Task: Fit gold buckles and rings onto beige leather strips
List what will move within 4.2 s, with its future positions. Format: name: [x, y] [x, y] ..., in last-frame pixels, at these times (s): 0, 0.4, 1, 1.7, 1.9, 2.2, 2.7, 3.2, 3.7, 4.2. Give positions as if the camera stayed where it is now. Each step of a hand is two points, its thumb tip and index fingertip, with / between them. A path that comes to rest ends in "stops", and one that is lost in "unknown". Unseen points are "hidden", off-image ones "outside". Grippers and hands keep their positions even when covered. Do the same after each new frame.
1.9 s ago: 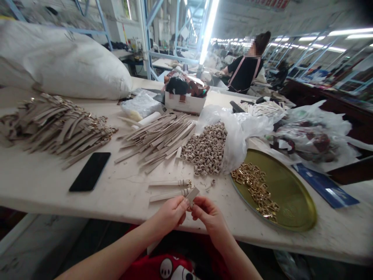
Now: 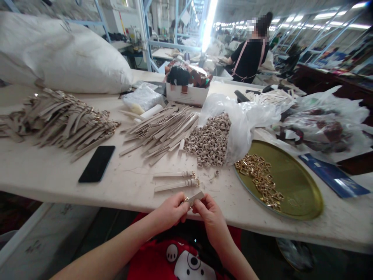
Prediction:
beige leather strip: [195, 198] [199, 205] [193, 187] [193, 189] [191, 186] [190, 192] [191, 192] [188, 203] [188, 213] [189, 212]
gold buckle: [187, 201] [187, 209] hidden hidden hidden hidden [185, 190] [193, 204] [204, 212] [202, 212]
small beige ring: hidden hidden [216, 169] [209, 172] [201, 178] [195, 192] [189, 192] [189, 203] [191, 214] hidden
left hand: [191, 204]/[187, 210] [194, 212]/[186, 219] [195, 190]/[190, 198] [194, 192]/[189, 202] [191, 189]/[189, 198] [192, 195]/[190, 203] [188, 196]/[190, 189] [190, 204]/[186, 201] [190, 224]/[192, 216] [193, 217]/[196, 214]
right hand: [195, 200]/[195, 204] [193, 209]/[196, 212] [217, 173]/[213, 171] [210, 174]/[208, 176] [203, 176]/[202, 180] [196, 190]/[197, 192] [193, 192]/[192, 193] [193, 205]/[190, 208] [193, 211]/[196, 208] [194, 208]/[193, 211]

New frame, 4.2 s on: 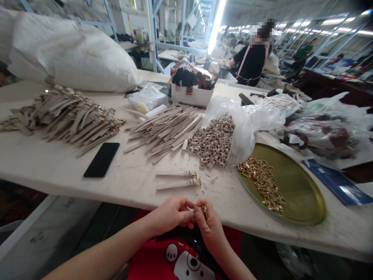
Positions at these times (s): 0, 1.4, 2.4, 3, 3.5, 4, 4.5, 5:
beige leather strip: [191, 210] [170, 179] stops
beige leather strip: hidden [146, 193] [196, 180] [204, 185] [200, 189] [202, 184] [199, 186] [197, 191]
small beige ring: hidden [208, 168] [206, 173] [199, 187] hidden hidden hidden hidden
gold buckle: hidden hidden hidden hidden [248, 169] [210, 181] [207, 182] [204, 188]
left hand: [195, 215]/[198, 213] [155, 167]/[152, 166] [194, 185]/[194, 193] [198, 186]/[198, 181] [199, 193]/[196, 202] [201, 185]/[199, 193] [196, 188]/[195, 196] [192, 194]/[192, 202]
right hand: [196, 206]/[195, 209] [209, 172]/[206, 167] [209, 170]/[208, 171] [196, 190]/[200, 179] [250, 171]/[248, 172] [210, 182]/[210, 185] [206, 183]/[207, 185] [206, 188]/[206, 191]

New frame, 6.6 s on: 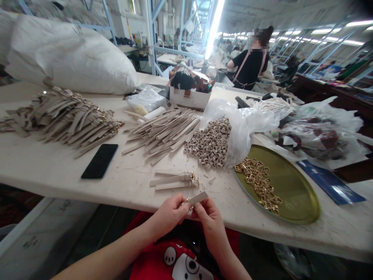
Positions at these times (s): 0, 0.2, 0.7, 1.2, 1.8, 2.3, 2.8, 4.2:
beige leather strip: [197, 199] [197, 201] [196, 199] [197, 207] [203, 191] [203, 178] [196, 184] [198, 194]
gold buckle: [189, 202] [187, 204] [189, 203] [188, 205] [191, 191] hidden hidden hidden
small beige ring: hidden hidden hidden hidden hidden [216, 168] [212, 178] [205, 194]
left hand: [191, 204]/[187, 210] [190, 207]/[188, 214] [191, 205]/[188, 212] [191, 208]/[187, 216] [200, 193]/[199, 195] [200, 181]/[198, 187] [193, 185]/[192, 190] [192, 197]/[191, 201]
right hand: [196, 204]/[194, 204] [191, 207]/[191, 204] [192, 207]/[193, 203] [191, 210]/[192, 210] [212, 181]/[208, 184] [216, 169]/[217, 170] [213, 176]/[209, 175] [207, 186]/[200, 193]

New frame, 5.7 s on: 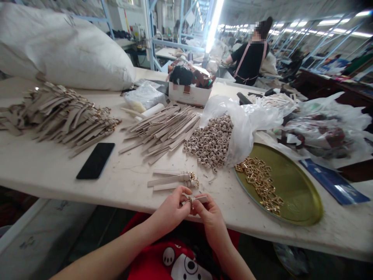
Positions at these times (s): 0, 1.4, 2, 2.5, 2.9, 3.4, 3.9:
beige leather strip: [196, 199] [192, 206] [192, 210] [190, 211] [191, 210] [191, 205] [192, 205]
gold buckle: [190, 200] [206, 202] [207, 208] [204, 209] [205, 211] [207, 205] [204, 207]
small beige ring: [193, 200] [195, 205] [195, 210] [192, 211] [194, 210] [195, 205] [195, 204]
left hand: [189, 203]/[191, 196] [192, 216]/[191, 211] [192, 214]/[193, 214] [192, 215]/[191, 215] [192, 213]/[193, 215] [190, 205]/[185, 217] [188, 206]/[184, 216]
right hand: [198, 200]/[196, 203] [198, 205]/[200, 200] stops

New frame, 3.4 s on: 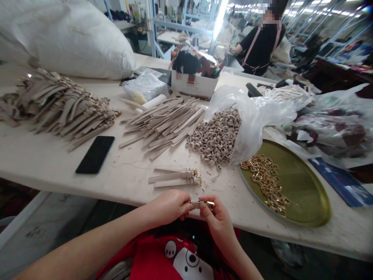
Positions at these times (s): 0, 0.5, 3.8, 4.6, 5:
beige leather strip: hidden hidden hidden [156, 125] [154, 162]
right hand: [201, 204]/[200, 202] [200, 206]/[198, 201] [200, 175]/[196, 169] [222, 165]/[220, 162] [220, 168]/[221, 171]

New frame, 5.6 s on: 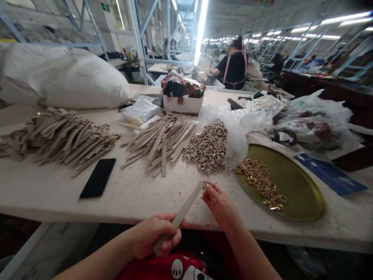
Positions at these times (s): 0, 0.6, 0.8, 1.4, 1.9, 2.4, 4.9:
beige leather strip: [181, 215] [186, 200] [190, 194] [193, 206] [193, 187] [203, 194] hidden
small beige ring: [205, 187] [201, 191] [201, 191] [192, 208] hidden hidden hidden
gold buckle: hidden hidden hidden hidden hidden [238, 165] [257, 176]
left hand: [176, 235]/[187, 226] [187, 194]/[187, 206] [185, 196]/[181, 206] [191, 212]/[191, 221] [196, 189]/[194, 199] [203, 196]/[201, 205] unknown
right hand: [208, 186]/[206, 182] [201, 189]/[197, 186] [203, 188]/[200, 185] [195, 206]/[194, 203] [225, 176]/[223, 179] [239, 168]/[238, 171] [257, 176]/[259, 170]

